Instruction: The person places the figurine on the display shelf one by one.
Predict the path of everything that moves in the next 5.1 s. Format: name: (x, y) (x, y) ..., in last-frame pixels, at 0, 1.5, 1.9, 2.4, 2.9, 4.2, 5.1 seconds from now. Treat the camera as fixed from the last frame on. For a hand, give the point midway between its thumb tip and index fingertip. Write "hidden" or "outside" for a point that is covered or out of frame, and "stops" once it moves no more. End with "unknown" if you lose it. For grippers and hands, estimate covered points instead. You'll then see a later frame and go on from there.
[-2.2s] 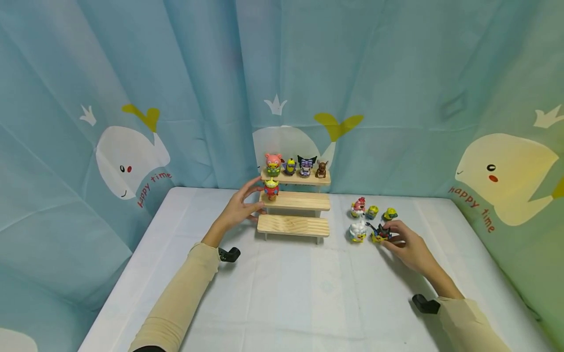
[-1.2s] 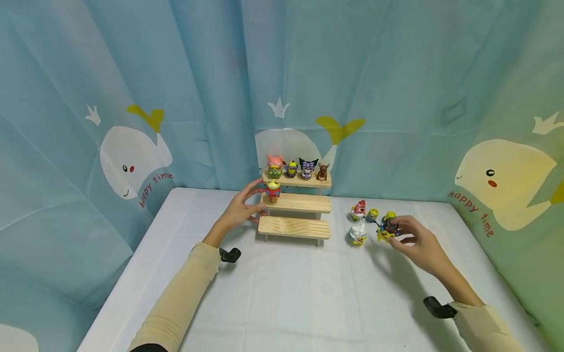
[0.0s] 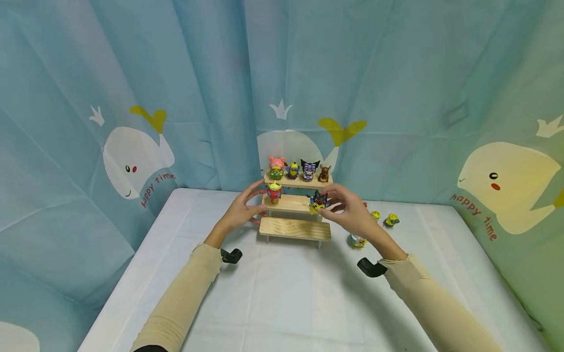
black and yellow figurine: (318, 202) (290, 196) stops
right hand: (330, 203) (302, 194) (302, 194) (310, 195) (334, 207) (376, 228) (370, 236)

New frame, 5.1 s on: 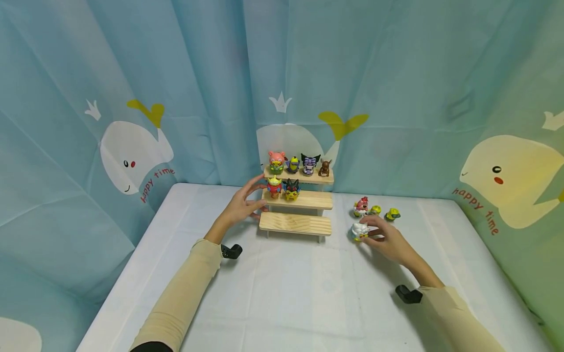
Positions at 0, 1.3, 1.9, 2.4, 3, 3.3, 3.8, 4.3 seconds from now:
white and yellow figurine: (359, 232) (359, 232) (363, 228) (367, 216) (363, 212) (353, 208) (331, 199) (317, 194)
right hand: (370, 232) (368, 232) (374, 226) (379, 217) (374, 213) (365, 208) (342, 198) (328, 192)

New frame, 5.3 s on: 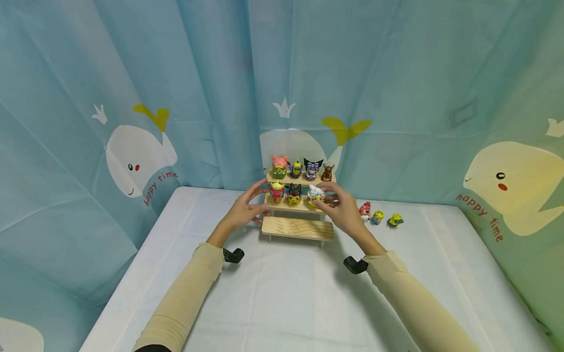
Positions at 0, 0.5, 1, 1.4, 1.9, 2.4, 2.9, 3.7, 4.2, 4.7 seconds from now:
right hand: (326, 194) (325, 194) (331, 196) (345, 201) (374, 211) (400, 222) (411, 221) (406, 216) stops

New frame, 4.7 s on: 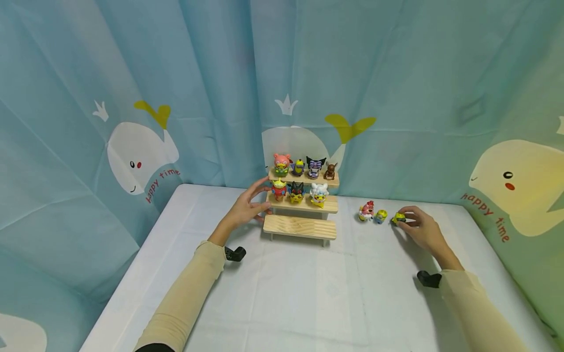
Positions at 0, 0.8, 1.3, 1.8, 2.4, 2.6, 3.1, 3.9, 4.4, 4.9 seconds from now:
small green figurine: (398, 219) (401, 218) (403, 222) (396, 227) (366, 222) (351, 219) (315, 219) (287, 220) (281, 220) (279, 221)
right hand: (408, 218) (411, 216) (414, 220) (406, 225) (376, 220) (361, 217) (324, 217) (295, 216) (290, 217) (288, 217)

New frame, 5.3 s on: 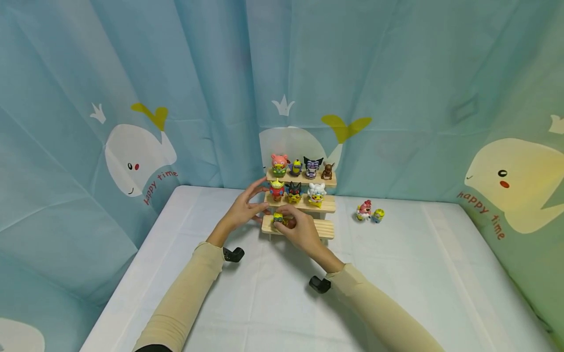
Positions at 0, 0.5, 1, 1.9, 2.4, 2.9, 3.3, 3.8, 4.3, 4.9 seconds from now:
right hand: (286, 217) (286, 218) (286, 219) (306, 229) (336, 234) (369, 226) (388, 215) stops

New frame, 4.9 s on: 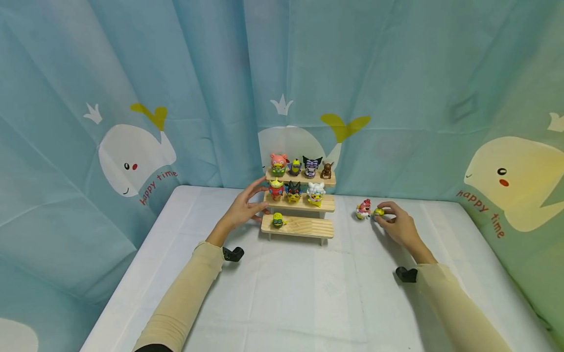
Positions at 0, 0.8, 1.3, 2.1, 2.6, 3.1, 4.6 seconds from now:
small green and light blue figurine: (378, 213) (380, 216) (385, 221) (357, 218) (336, 217) (317, 218) (294, 220)
right hand: (388, 212) (390, 214) (395, 219) (368, 217) (347, 216) (327, 216) (303, 219)

